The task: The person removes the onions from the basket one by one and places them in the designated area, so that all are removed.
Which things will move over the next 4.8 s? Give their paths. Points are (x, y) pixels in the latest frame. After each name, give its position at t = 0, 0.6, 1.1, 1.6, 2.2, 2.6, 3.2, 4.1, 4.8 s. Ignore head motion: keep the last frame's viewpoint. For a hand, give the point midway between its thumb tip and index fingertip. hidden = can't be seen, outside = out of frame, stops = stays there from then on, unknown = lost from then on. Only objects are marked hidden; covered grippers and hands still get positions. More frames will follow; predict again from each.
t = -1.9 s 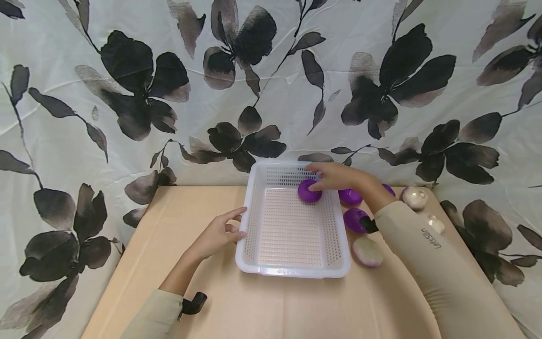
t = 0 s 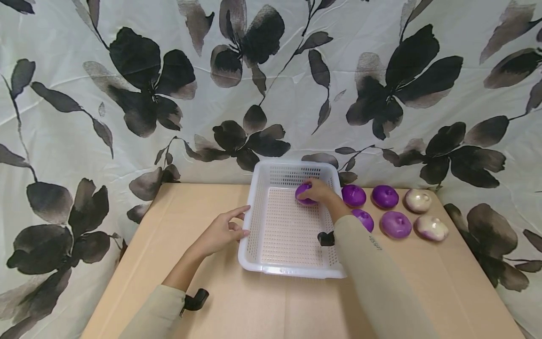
purple onion: (307, 194) (307, 193) (306, 179) (320, 168) (363, 187) (387, 207) (409, 240) (412, 252) (413, 252)
right hand: (300, 190) (299, 189) (298, 175) (311, 166) (357, 184) (381, 207) (403, 240) (407, 254) (411, 252)

